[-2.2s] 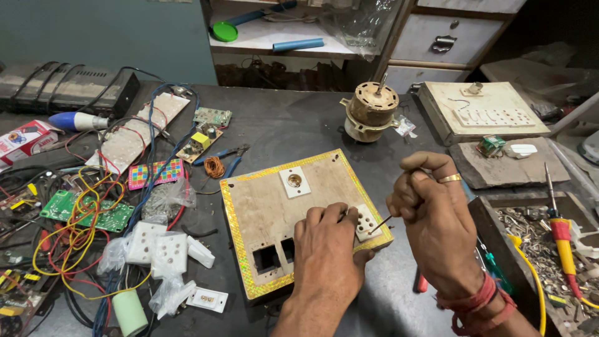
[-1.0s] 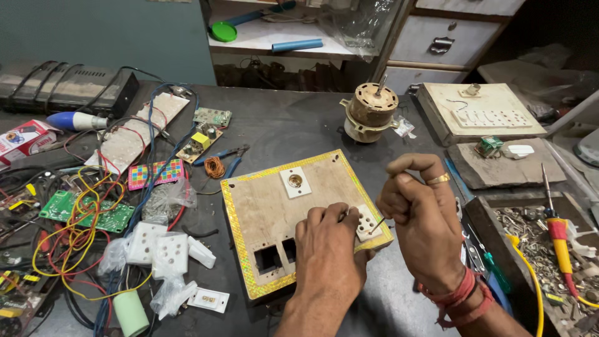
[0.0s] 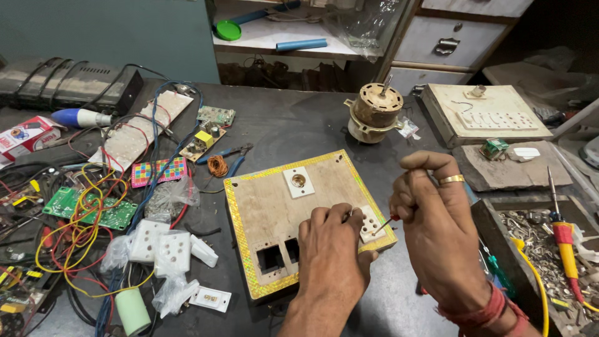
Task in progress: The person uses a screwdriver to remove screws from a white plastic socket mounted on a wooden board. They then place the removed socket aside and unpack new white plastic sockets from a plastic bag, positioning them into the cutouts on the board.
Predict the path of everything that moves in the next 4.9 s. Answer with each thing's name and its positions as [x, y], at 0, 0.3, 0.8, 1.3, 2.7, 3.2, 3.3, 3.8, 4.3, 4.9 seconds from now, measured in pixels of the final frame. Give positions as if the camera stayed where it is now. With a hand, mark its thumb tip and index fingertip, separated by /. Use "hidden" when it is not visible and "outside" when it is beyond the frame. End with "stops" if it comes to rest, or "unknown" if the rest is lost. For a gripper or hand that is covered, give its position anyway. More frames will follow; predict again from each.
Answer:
right hand: [416, 173]/[409, 164] [416, 170]/[418, 158] [415, 166]/[415, 167] [421, 177]/[408, 168] [399, 205]/[394, 177] [394, 206]/[386, 181] [394, 204]/[385, 181] [400, 206]/[392, 181] [403, 203]/[398, 181] [404, 203]/[403, 177]

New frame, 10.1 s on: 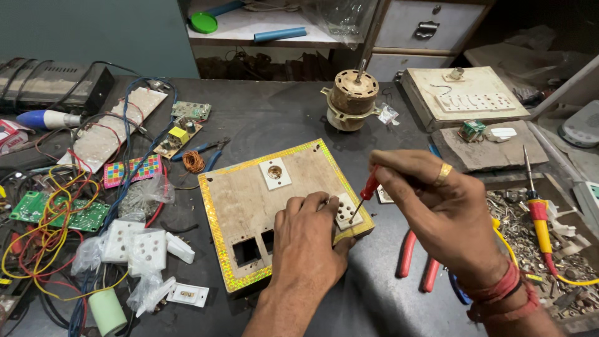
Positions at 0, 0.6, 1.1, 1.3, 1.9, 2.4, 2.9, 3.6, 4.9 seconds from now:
red-handled screwdriver: [370, 188] [373, 187] [370, 191] [368, 193] [366, 191] [411, 182] [423, 186] [435, 190] [434, 193]
old off-white socket: [346, 212] [347, 212] [343, 205] [345, 204] [345, 204] [343, 205] [344, 208] [394, 184] [405, 207]
left hand: [349, 244]/[335, 197] [350, 244]/[335, 198] [351, 231]/[346, 209] [345, 229]/[349, 213] [350, 224]/[348, 210] [347, 215]/[337, 211] [328, 204]/[324, 193] [375, 231]/[376, 219] [256, 214]/[211, 179]
right hand: [383, 180]/[374, 159] [388, 179]/[379, 155] [382, 182]/[374, 158] [379, 182]/[374, 157] [382, 183]/[372, 159] [389, 175]/[378, 159] [337, 229]/[355, 201] [398, 192]/[419, 199] [394, 192]/[406, 196]

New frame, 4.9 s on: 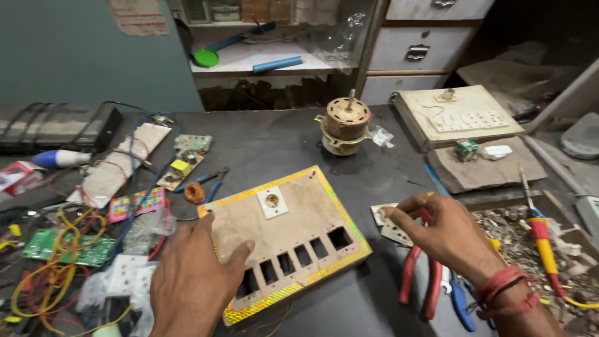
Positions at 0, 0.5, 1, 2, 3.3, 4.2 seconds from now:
red-handled screwdriver: [424, 215] [394, 225] [366, 233] hidden [377, 242] [352, 254]
new white socket: [141, 286] [141, 286] [141, 286] [148, 288] [278, 238] [288, 250]
clear plastic bag: [139, 310] [139, 310] [139, 310] [149, 318] [309, 231] [310, 252]
left hand: [249, 245]/[205, 213] [243, 257]/[224, 252] [244, 258]/[226, 259] [152, 296]/[132, 266] [272, 228]/[280, 232] [276, 246]/[274, 243]
right hand: [384, 217]/[398, 219] [330, 244]/[363, 240] [338, 226]/[360, 238] [325, 234]/[337, 219] [344, 234]/[343, 224] [318, 250]/[310, 244]

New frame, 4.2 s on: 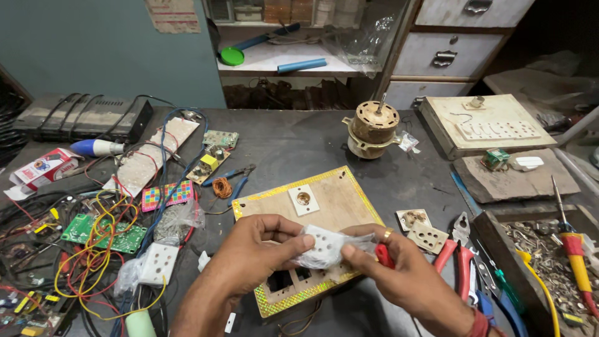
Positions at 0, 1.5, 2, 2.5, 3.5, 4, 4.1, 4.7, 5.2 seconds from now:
red-handled screwdriver: [384, 255] [366, 284] [362, 268] [382, 251] [367, 263] [373, 259] [375, 262] [379, 256] [374, 261]
new white socket: [321, 246] [310, 248] [309, 246] [304, 242] [305, 239] [315, 236] [311, 236] [317, 236] [324, 236]
clear plastic bag: [343, 250] [323, 253] [325, 257] [324, 245] [325, 247] [320, 241] [321, 240] [327, 251] [328, 246]
left hand: [308, 243]/[304, 240] [300, 227]/[298, 237] [301, 210]/[299, 226] [294, 218]/[287, 216] [292, 219]/[303, 215] [301, 226]/[304, 215] [311, 219]/[311, 208] [312, 210]/[313, 209] [305, 201]/[321, 203]
right hand: [350, 249]/[341, 243] [345, 244]/[331, 252] [340, 257]/[322, 250] [349, 254]/[346, 232] [342, 263]/[336, 267] [347, 248]/[347, 253] [346, 250]/[347, 252] [354, 245]/[351, 246] [347, 268]/[345, 248]

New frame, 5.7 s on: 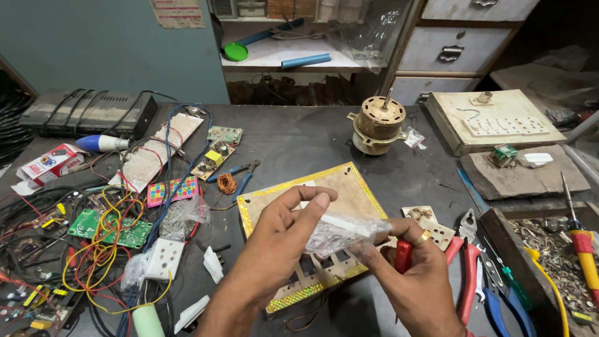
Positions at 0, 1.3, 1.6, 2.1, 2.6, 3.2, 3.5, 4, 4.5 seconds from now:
red-handled screwdriver: [402, 256] [398, 251] [402, 250] [399, 250] [393, 255] [352, 264] [381, 250] [422, 229] [419, 233]
wooden switchboard with yellow border: [318, 229] [318, 229] [318, 229] [313, 230] [337, 231] [331, 232] stops
new white socket: [343, 227] [340, 235] [343, 232] [340, 232] [334, 250] [307, 271] [299, 273] stops
clear plastic bag: [339, 235] [207, 223] [221, 236] stops
left hand: [320, 203]/[335, 201] [193, 191]/[173, 178] [301, 272]/[263, 219] [269, 260]/[239, 226] [273, 275]/[259, 225] [305, 302]/[299, 247] [297, 306]/[286, 251] [298, 311]/[279, 258] [287, 271]/[275, 260]
right hand: [361, 250]/[370, 237] [361, 253]/[359, 230] [361, 251]/[361, 228] [358, 250]/[358, 227] [354, 256]/[347, 240] [317, 261]/[312, 249] [343, 247]/[343, 236] [380, 227]/[401, 213] [380, 232]/[401, 217]

